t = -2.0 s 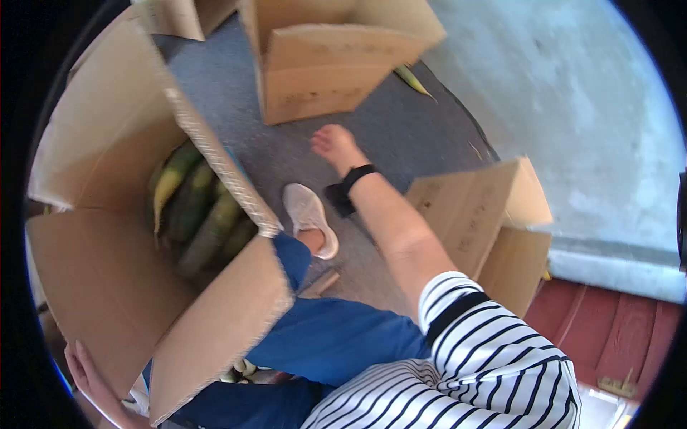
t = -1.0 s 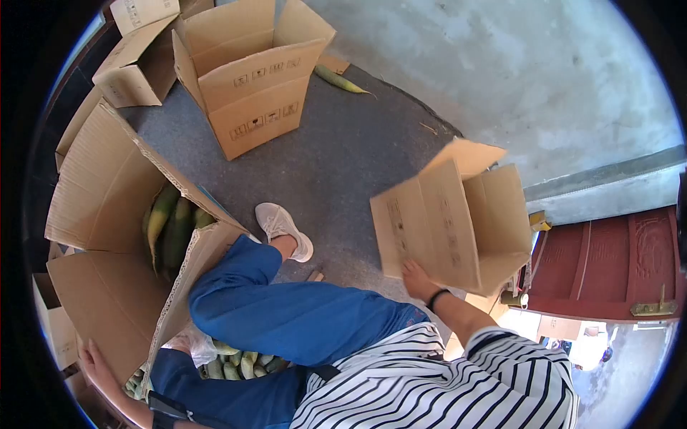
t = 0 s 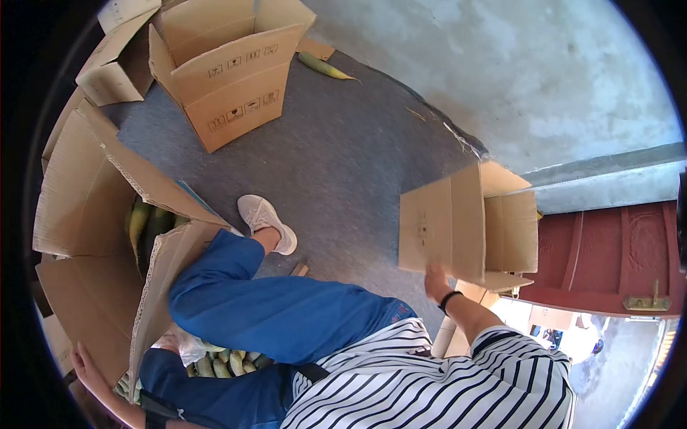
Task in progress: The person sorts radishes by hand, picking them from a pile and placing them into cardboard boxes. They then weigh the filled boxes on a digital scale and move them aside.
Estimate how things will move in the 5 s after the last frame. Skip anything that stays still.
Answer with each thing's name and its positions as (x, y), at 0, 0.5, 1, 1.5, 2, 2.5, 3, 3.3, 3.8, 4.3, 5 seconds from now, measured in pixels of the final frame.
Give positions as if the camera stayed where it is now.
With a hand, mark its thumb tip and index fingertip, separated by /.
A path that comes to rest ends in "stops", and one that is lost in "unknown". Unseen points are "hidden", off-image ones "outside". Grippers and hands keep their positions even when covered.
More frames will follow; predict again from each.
open cardboard box of radishes: (127, 245) (122, 241) (119, 257) (105, 274) (118, 233) (109, 260) (89, 307) (92, 325) (90, 334) (89, 329) (100, 272)
open cardboard box of radishes: (467, 227) (439, 287) (439, 287) (439, 287) (439, 287) (439, 287) (439, 287) hidden hidden hidden hidden
empty open cardboard box: hidden hidden hidden (616, 358) (616, 358) (562, 216) (486, 202) (297, 170) (236, 203) (279, 159) (259, 136)
left hand: (78, 344)/(76, 342) (78, 345)/(81, 343) (82, 343)/(85, 346) (83, 342)/(83, 343) (83, 335)/(82, 330) (85, 346)/(82, 342) (82, 347)/(83, 349) (82, 352)/(85, 353) (82, 347)/(84, 350) stops
right hand: (429, 288)/(429, 274) (359, 268)/(360, 261) (162, 191)/(178, 183) (120, 180)/(142, 169) (413, 161)/(432, 97) (646, 186)/(653, 181) outside outside (254, 91)/(260, 77) (389, 68)/(402, 61) (392, 131)/(386, 125)

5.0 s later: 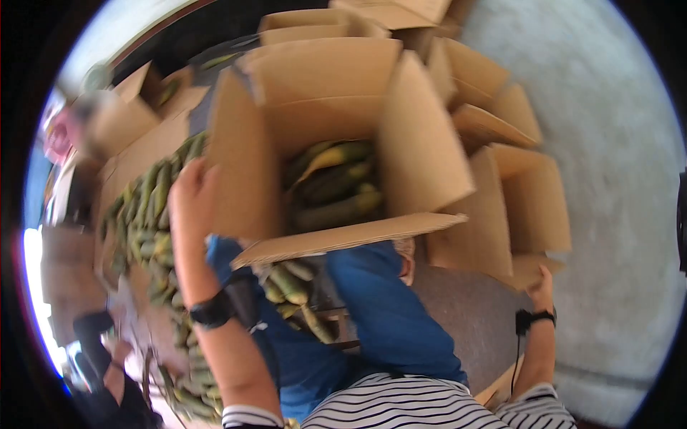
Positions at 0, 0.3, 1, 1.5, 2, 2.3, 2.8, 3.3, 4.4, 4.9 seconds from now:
open cardboard box of radishes: (327, 161) (338, 163) (334, 163) (336, 163) (325, 164) (311, 165) (313, 167) (321, 165) (534, 326) (504, 384)
empty open cardboard box: (499, 214) (510, 205) (499, 139) (490, 128) stops
left hand: (215, 169)/(208, 165) (215, 168)/(210, 169) (214, 169)/(213, 168) (214, 172)/(210, 170) (216, 173)/(210, 170) (215, 173)/(209, 168) (214, 174)/(206, 175) (226, 179)/(223, 180) (527, 331)/(521, 326) (472, 327)/(467, 320)
right hand: (537, 269)/(535, 262) (545, 260)/(538, 253) (533, 186)/(523, 180) (511, 185)/(495, 188) (421, 400)/(410, 387) outside (538, 205)/(520, 238) (438, 133)/(461, 141) (540, 374)/(538, 378) (583, 308)/(586, 302)

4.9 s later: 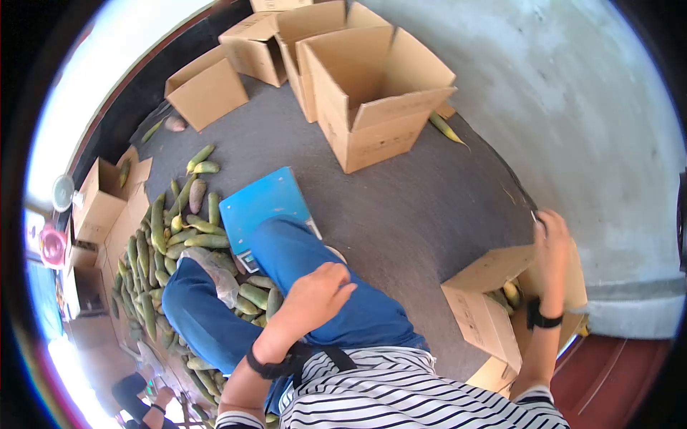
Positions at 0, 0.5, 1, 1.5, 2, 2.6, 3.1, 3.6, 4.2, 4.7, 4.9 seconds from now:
empty open cardboard box: (376, 97) (339, 101) (355, 164) (353, 151) (227, 137) (207, 179) stops
empty open cardboard box: hidden hidden hidden hidden hidden hidden hidden outside (570, 339) (575, 269) (569, 155)
left hand: (352, 291)/(344, 284) (204, 332)/(171, 321) (207, 331)/(171, 322) (203, 335)/(169, 325) (203, 335)/(170, 326) (202, 334)/(170, 324) (194, 326)/(165, 313) (192, 292)/(182, 286) (194, 286)/(183, 284) (185, 298)/(178, 299) (184, 299)/(176, 300)
right hand: (541, 227)/(543, 218) (407, 112)/(402, 93) (370, 163)/(375, 157) (396, 129)/(409, 118) (233, 171)/(238, 160) (201, 247)/(204, 238) (190, 269)/(185, 261) outside unknown

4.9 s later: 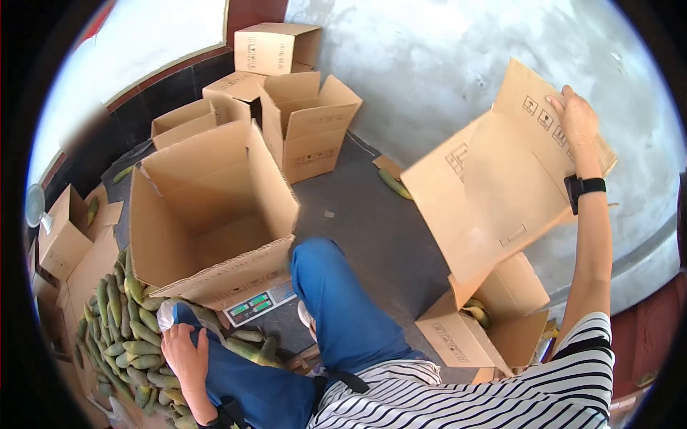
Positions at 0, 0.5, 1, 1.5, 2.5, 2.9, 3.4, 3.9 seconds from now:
empty open cardboard box: (505, 182) (351, 167) (327, 148) (331, 153) stops
long green radish: (201, 423) (201, 423) (201, 423) (201, 423) (204, 427) (207, 426) outside (157, 386)
left hand: (200, 332)/(190, 333) (199, 338)/(188, 337) (201, 333)/(191, 335) (214, 340)/(202, 339) (224, 421)/outside (223, 417)/outside outside outside/(174, 414)
right hand: (547, 100)/(563, 101) (351, 176)/(350, 171) (325, 186)/(322, 185) unknown

